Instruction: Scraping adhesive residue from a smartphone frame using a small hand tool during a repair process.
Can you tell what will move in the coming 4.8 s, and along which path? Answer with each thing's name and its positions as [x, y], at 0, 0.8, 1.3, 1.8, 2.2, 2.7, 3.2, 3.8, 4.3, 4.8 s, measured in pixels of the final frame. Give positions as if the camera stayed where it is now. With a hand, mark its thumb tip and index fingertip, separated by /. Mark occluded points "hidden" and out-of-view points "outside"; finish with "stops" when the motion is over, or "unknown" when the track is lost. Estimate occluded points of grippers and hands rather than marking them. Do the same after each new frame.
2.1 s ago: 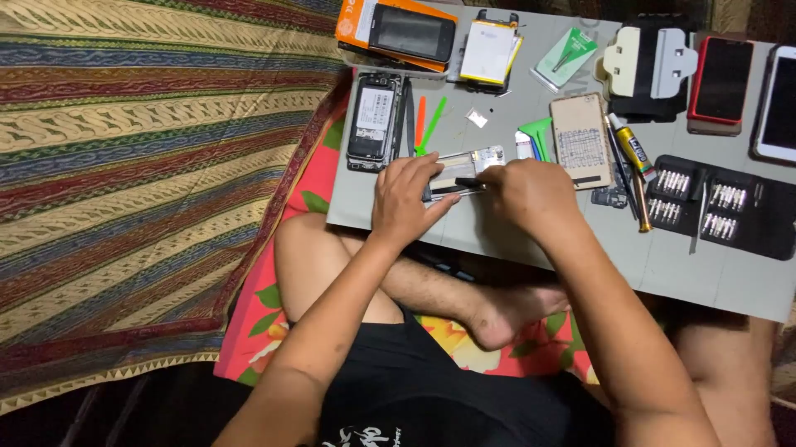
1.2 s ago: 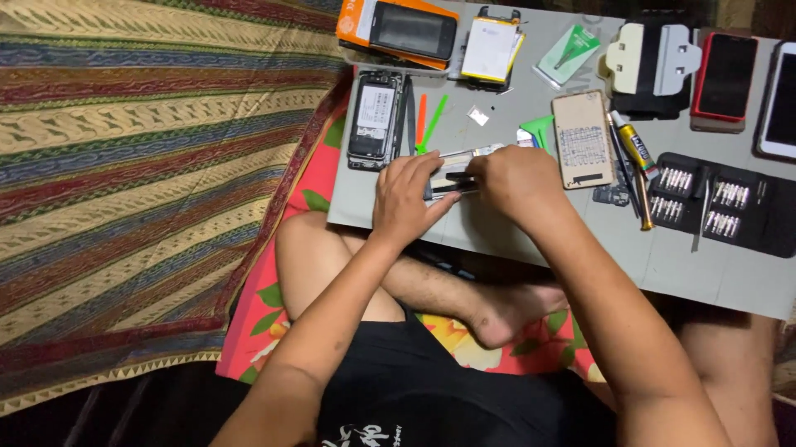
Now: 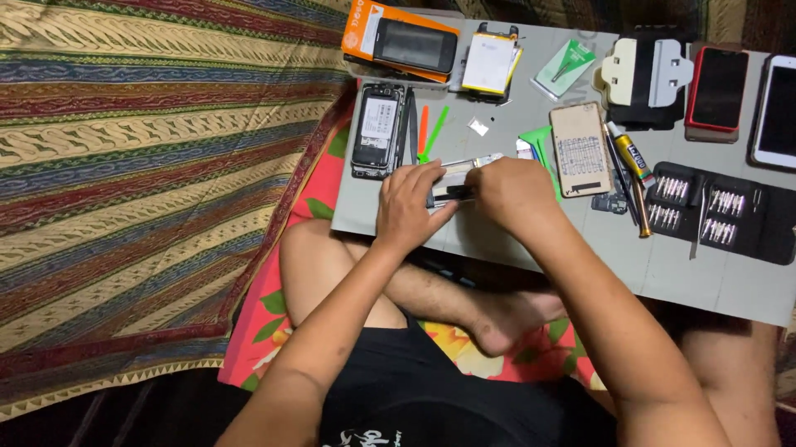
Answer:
black plastic spudger: [465, 189] [484, 206] [499, 219] [506, 210] [510, 212] [509, 215] [504, 202] [511, 216] [508, 184] [524, 215]
left hand: [458, 202]/[444, 171] [460, 204]/[443, 174] [461, 204]/[446, 174] [450, 190]/[442, 191] [441, 191]/[437, 184] [437, 188]/[434, 181] [527, 263]/[522, 257] outside/[609, 441] [544, 267]/[548, 248] [444, 209]/[442, 188]
right hand: [486, 191]/[478, 189] [508, 191]/[506, 178] [476, 198]/[481, 179] [496, 187]/[498, 175] [497, 188]/[500, 175] [497, 189]/[497, 178] [495, 187]/[493, 178] [497, 190]/[497, 179] [497, 196]/[496, 184] [505, 196]/[508, 186]

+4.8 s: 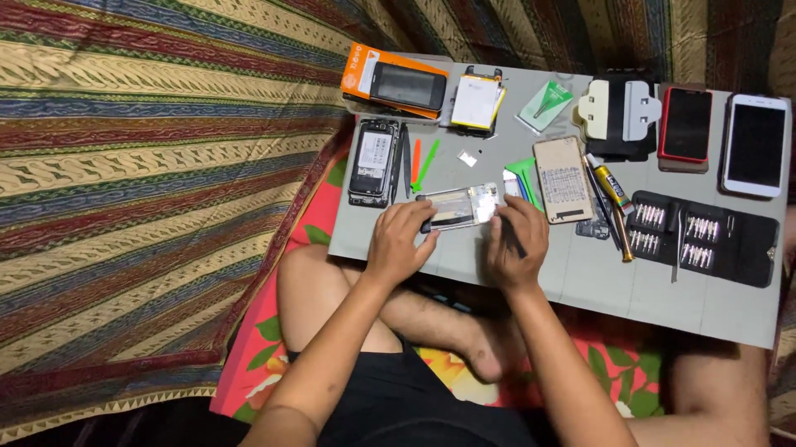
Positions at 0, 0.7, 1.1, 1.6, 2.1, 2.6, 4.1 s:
black plastic spudger: [511, 233] [494, 188] [502, 224] [489, 193] [516, 215] [512, 220] [498, 208]
right hand: [493, 216]/[495, 206] [501, 218]/[493, 207] [490, 211]/[484, 216] [469, 189]/[477, 192] [492, 204]/[495, 205] [486, 210]/[490, 209] [474, 203]/[477, 205]

